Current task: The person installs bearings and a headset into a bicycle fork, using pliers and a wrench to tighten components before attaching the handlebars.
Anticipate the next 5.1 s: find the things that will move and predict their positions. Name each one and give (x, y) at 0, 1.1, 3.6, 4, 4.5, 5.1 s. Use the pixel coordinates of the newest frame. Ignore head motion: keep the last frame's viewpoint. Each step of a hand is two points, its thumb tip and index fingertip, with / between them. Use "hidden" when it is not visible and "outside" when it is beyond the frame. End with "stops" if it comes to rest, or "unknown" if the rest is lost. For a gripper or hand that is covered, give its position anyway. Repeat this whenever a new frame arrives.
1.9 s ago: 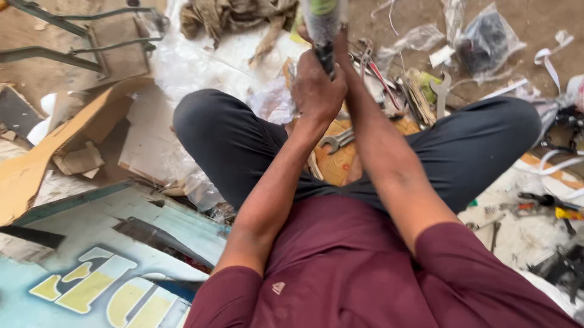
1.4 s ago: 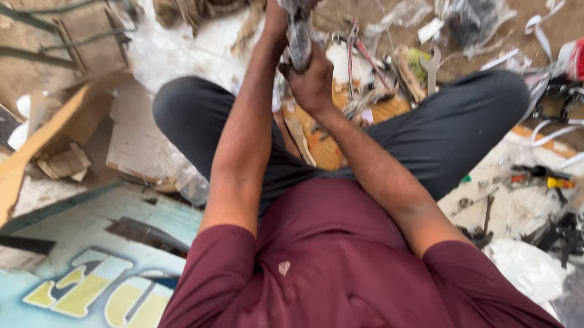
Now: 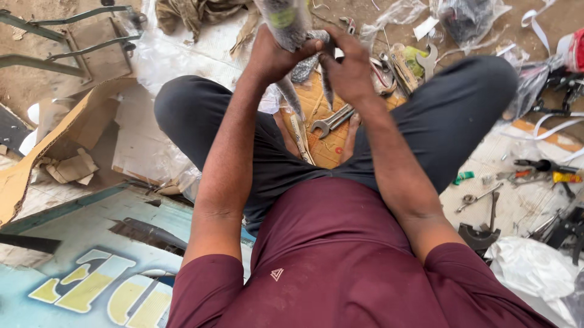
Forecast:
plastic-wrapped bicycle fork and frame: (301, 47) (299, 41) (295, 35) (292, 31) (290, 34) (287, 34)
large flat silver wrench: (428, 65) (427, 84) outside outside outside outside
left hand: (322, 46)/(308, 33) (322, 47)/(303, 46) (319, 39)/(297, 38) (316, 38)/(295, 32) stops
right hand: (323, 52)/(325, 30) (421, 108)/(428, 106) outside outside unknown

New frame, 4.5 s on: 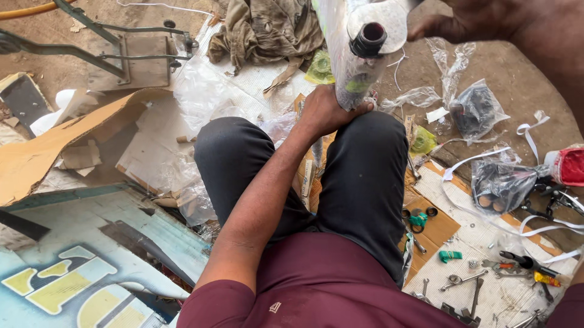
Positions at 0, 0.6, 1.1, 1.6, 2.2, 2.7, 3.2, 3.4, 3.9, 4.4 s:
plastic-wrapped bicycle fork and frame: (349, 98) (346, 98) (357, 101) (342, 90) (342, 80) (358, 94) (328, 78) (327, 82) (342, 89) (339, 88)
large flat silver wrench: (460, 23) (464, 23) (426, 110) hidden hidden hidden hidden hidden hidden hidden
left hand: (370, 109)/(354, 98) (373, 109)/(349, 98) (361, 119)/(345, 106) (335, 106)/(330, 107) (334, 96)/(326, 85) (348, 97)/(343, 87) (323, 67)/(317, 52) (320, 75)/(314, 58) (341, 95)/(331, 95) (320, 100)/(318, 90)

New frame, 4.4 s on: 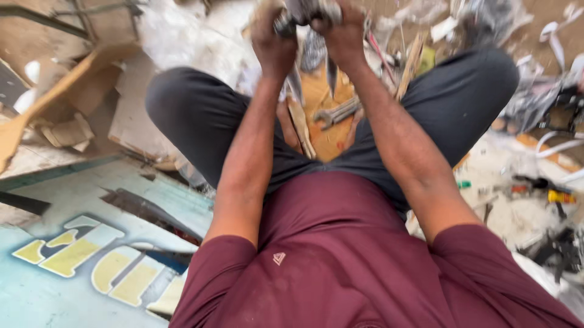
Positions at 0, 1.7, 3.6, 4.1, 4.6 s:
plastic-wrapped bicycle fork and frame: (306, 16) (282, 45) (322, 16) (327, 21) (333, 23)
left hand: (288, 34)/(283, 22) outside outside outside outside
right hand: (313, 31)/(315, 23) (537, 216)/(532, 217) unknown

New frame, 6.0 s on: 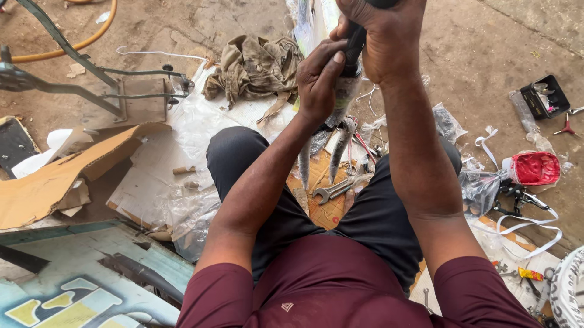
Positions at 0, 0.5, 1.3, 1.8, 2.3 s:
black handlebar with stem and brake levers: (365, 16) (358, 36) (364, 18) (364, 19) (349, 21)
left hand: (340, 56)/(350, 47) (341, 59)/(351, 46) (349, 9)/(350, 4) (362, 25)/(353, 13) (360, 12)/(362, 14)
right hand: outside (340, 6)/(344, 17) (343, 32)/(346, 26) (372, 25)/(373, 2) (343, 75)/(348, 60)

